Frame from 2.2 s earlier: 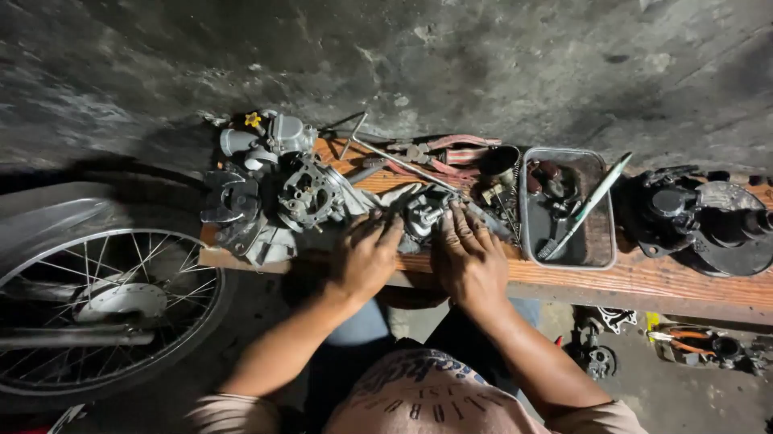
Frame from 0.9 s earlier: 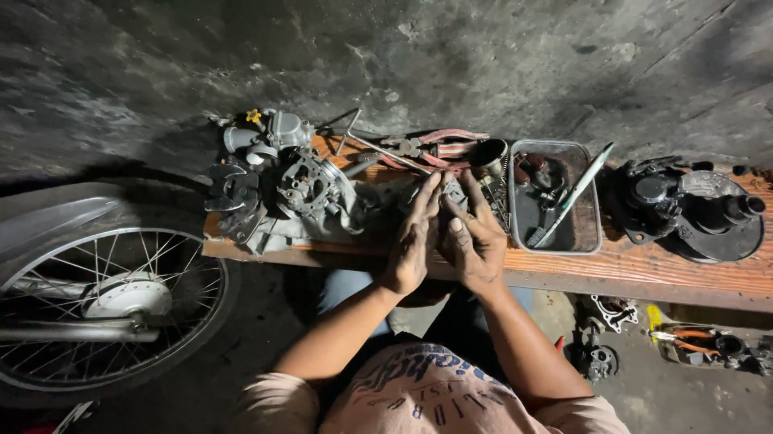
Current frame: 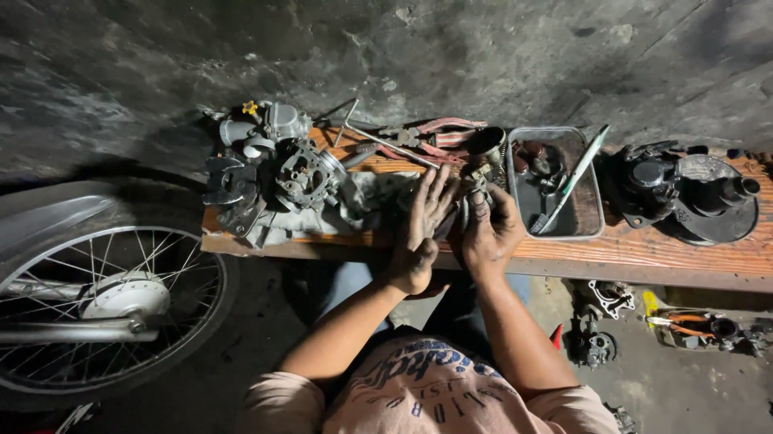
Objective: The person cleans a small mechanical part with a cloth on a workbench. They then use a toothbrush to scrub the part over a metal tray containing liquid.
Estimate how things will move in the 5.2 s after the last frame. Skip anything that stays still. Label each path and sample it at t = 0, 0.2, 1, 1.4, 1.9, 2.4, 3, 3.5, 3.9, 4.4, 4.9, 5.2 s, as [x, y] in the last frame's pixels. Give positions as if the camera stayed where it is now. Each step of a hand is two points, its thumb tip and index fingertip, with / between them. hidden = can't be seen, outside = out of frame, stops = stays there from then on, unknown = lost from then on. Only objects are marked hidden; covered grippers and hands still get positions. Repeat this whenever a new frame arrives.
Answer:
small silver and black metal engine part: [453, 207] [449, 212] [424, 213] [407, 205] [413, 209] [406, 206] [411, 207] [424, 208] [419, 207] [415, 213] stops
dirty grey cloth: [435, 211] [432, 214] [435, 215] [413, 218] [422, 224] [417, 219] [423, 220] [443, 224] [444, 226] [426, 225] [436, 224] [425, 221]
left hand: [428, 252]/[432, 168] [451, 266]/[442, 171] [431, 229]/[424, 206] [408, 220]/[405, 193] [410, 224]/[405, 196] [408, 221]/[409, 192] [406, 221]/[406, 195] [443, 226]/[410, 188] [430, 231]/[424, 180] [414, 235]/[423, 192] stops
right hand: [482, 197]/[484, 188] [450, 202]/[451, 187] [467, 183]/[488, 183] [419, 216]/[422, 184] [438, 243]/[435, 212] [437, 238]/[426, 186] [437, 250]/[422, 225] [477, 237]/[490, 199] [477, 226]/[486, 197] [429, 236]/[424, 204] [475, 252]/[456, 224] [434, 233]/[428, 204]

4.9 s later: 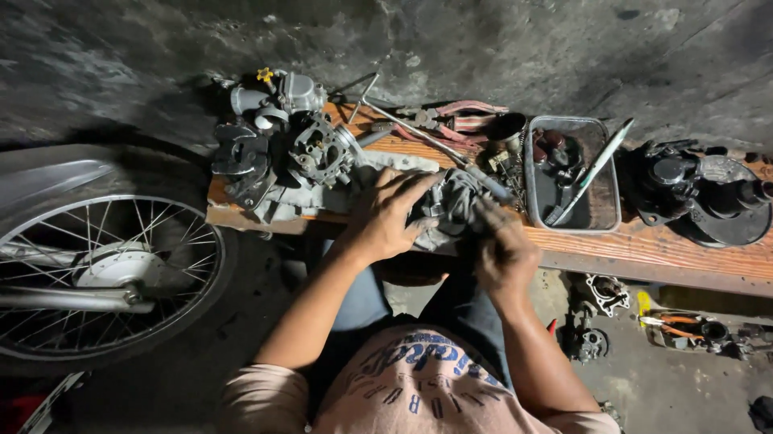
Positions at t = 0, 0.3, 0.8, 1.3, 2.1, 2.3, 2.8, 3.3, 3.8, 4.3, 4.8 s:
dirty grey cloth: [453, 210] [443, 206] [459, 207] [441, 207] [443, 210] [447, 208] [459, 209] [461, 193] [465, 205] [446, 201] [448, 201]
left hand: [432, 223]/[441, 177] [430, 222]/[439, 177] [425, 218]/[441, 177] [424, 215]/[438, 179] [424, 214]/[438, 177] [425, 215]/[444, 175] [443, 223]/[441, 179] [439, 218]/[444, 179] [449, 197]/[447, 175] [439, 182]/[449, 161] [436, 181]/[444, 162]
right hand: [490, 241]/[474, 211] [452, 219]/[448, 189] [486, 231]/[483, 211] [438, 222]/[443, 184] [453, 201]/[445, 170] [460, 211]/[445, 177] [487, 214]/[486, 184] [460, 233]/[453, 206] [490, 229]/[494, 202] [457, 182]/[459, 153] [464, 230]/[450, 208]

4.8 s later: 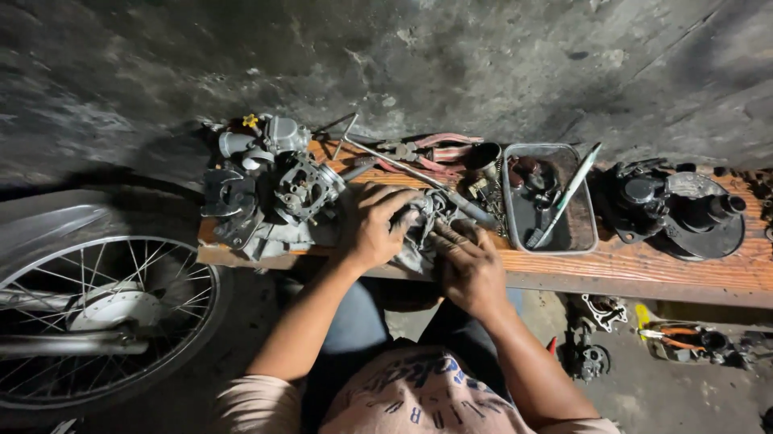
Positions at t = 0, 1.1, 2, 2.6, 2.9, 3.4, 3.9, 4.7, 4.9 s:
small silver and black metal engine part: [408, 216] [397, 208] [402, 209] [391, 204] [403, 211] [407, 209] [408, 211] [412, 217] [411, 218]
left hand: [414, 212]/[420, 194] [400, 203]/[407, 186] [406, 209]/[409, 189] [394, 198]/[397, 178] [400, 211]/[411, 190] [421, 223]/[403, 177] [414, 231]/[413, 187] [410, 236]/[417, 195] [411, 238]/[418, 198]
right hand: [445, 257]/[429, 237] [409, 240]/[404, 226] [417, 230]/[423, 209] [448, 225]/[450, 219] [453, 219]/[456, 212] [450, 217]/[465, 193] [449, 215]/[466, 193] [453, 216]/[466, 197] [450, 214]/[456, 202]

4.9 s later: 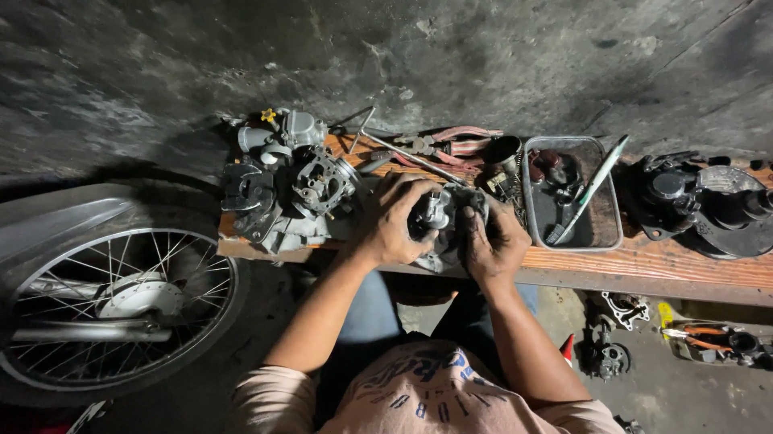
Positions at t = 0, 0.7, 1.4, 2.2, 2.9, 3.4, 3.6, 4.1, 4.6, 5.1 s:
dirty grey cloth: [453, 234] [445, 232] [439, 235] [456, 226] [453, 234] [452, 228] [459, 231] [447, 235] [444, 234] [438, 241]
left hand: [430, 233]/[438, 193] [433, 233]/[439, 196] [434, 238]/[442, 192] [438, 236]/[436, 189] [435, 230]/[441, 190] [427, 227]/[424, 178] [434, 237]/[435, 189] [431, 224]/[435, 183] [424, 210]/[427, 171] [430, 221]/[432, 181]
right hand: [470, 209]/[476, 198] [454, 231]/[455, 231] [454, 226]/[455, 212] [491, 213]/[493, 203] [463, 229]/[459, 219] [493, 215]/[504, 209] [492, 207]/[508, 204] [450, 227]/[445, 221] [468, 218]/[457, 217] [446, 248]/[444, 231]

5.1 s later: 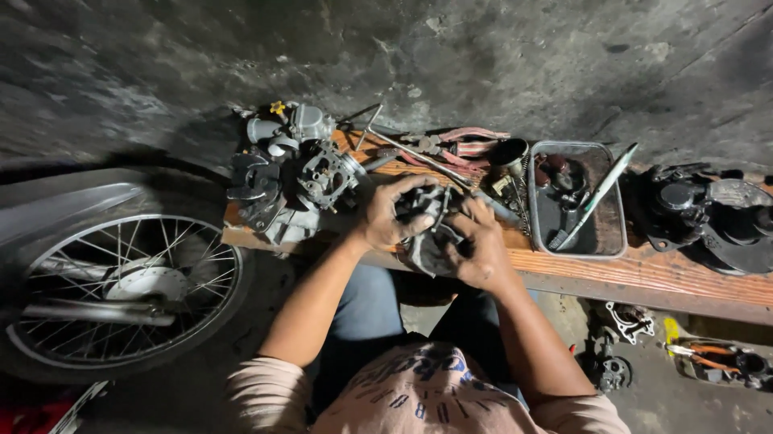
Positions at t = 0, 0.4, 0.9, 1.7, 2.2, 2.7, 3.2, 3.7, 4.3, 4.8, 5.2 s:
small silver and black metal engine part: [423, 206] [433, 206] [433, 204] [412, 203] [427, 210] [429, 191] [430, 195] [441, 202] [448, 201] [439, 208] [439, 206]
dirty grey cloth: [440, 240] [448, 244] [456, 238] [441, 226] [444, 235] [460, 223] [445, 232] [451, 232] [459, 236] [449, 233] [448, 234]
left hand: [432, 219]/[436, 180] [443, 229]/[443, 182] [443, 221]/[439, 177] [422, 209]/[428, 176] [438, 230]/[442, 186] [439, 209]/[432, 163] [429, 211]/[428, 168] [447, 209]/[456, 183] [456, 222]/[449, 180] [454, 218]/[441, 185] [430, 219]/[436, 186]
right hand: [447, 248]/[446, 230] [466, 233]/[455, 223] [487, 209]/[484, 198] [489, 205]/[493, 190] [459, 218]/[458, 201] [495, 181]/[502, 171] [447, 215]/[441, 201] [468, 201]/[480, 187] [483, 198]/[488, 192] [464, 207]/[456, 195] [451, 220]/[448, 205]

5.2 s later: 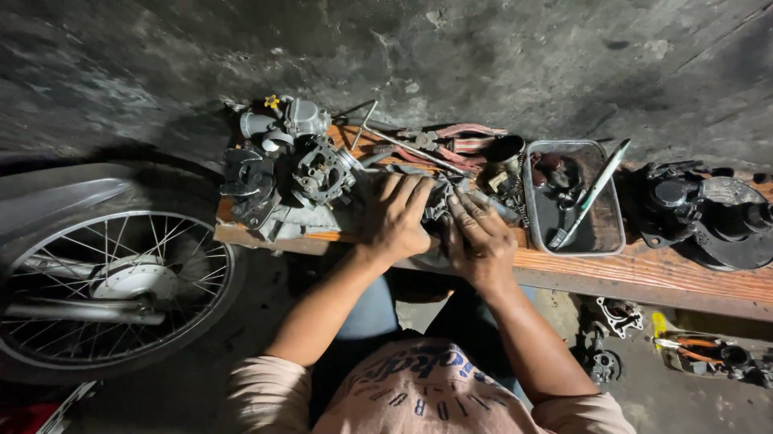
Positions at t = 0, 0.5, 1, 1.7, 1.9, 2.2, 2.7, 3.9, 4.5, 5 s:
left hand: [426, 216]/[432, 183] [436, 221]/[436, 186] [434, 218]/[432, 181] [432, 219]/[435, 179] [434, 219]/[434, 178] [439, 221]/[435, 178] [438, 210]/[425, 164] [438, 214]/[441, 174] [418, 207]/[437, 188] [420, 208]/[439, 187]
right hand: [448, 217]/[445, 202] [482, 213]/[483, 213] [453, 220]/[457, 220] [455, 201]/[450, 185] [454, 207]/[452, 195] [454, 214]/[457, 212] [488, 206]/[477, 205] [465, 211]/[461, 211] [435, 224]/[445, 194] [463, 229]/[462, 218]

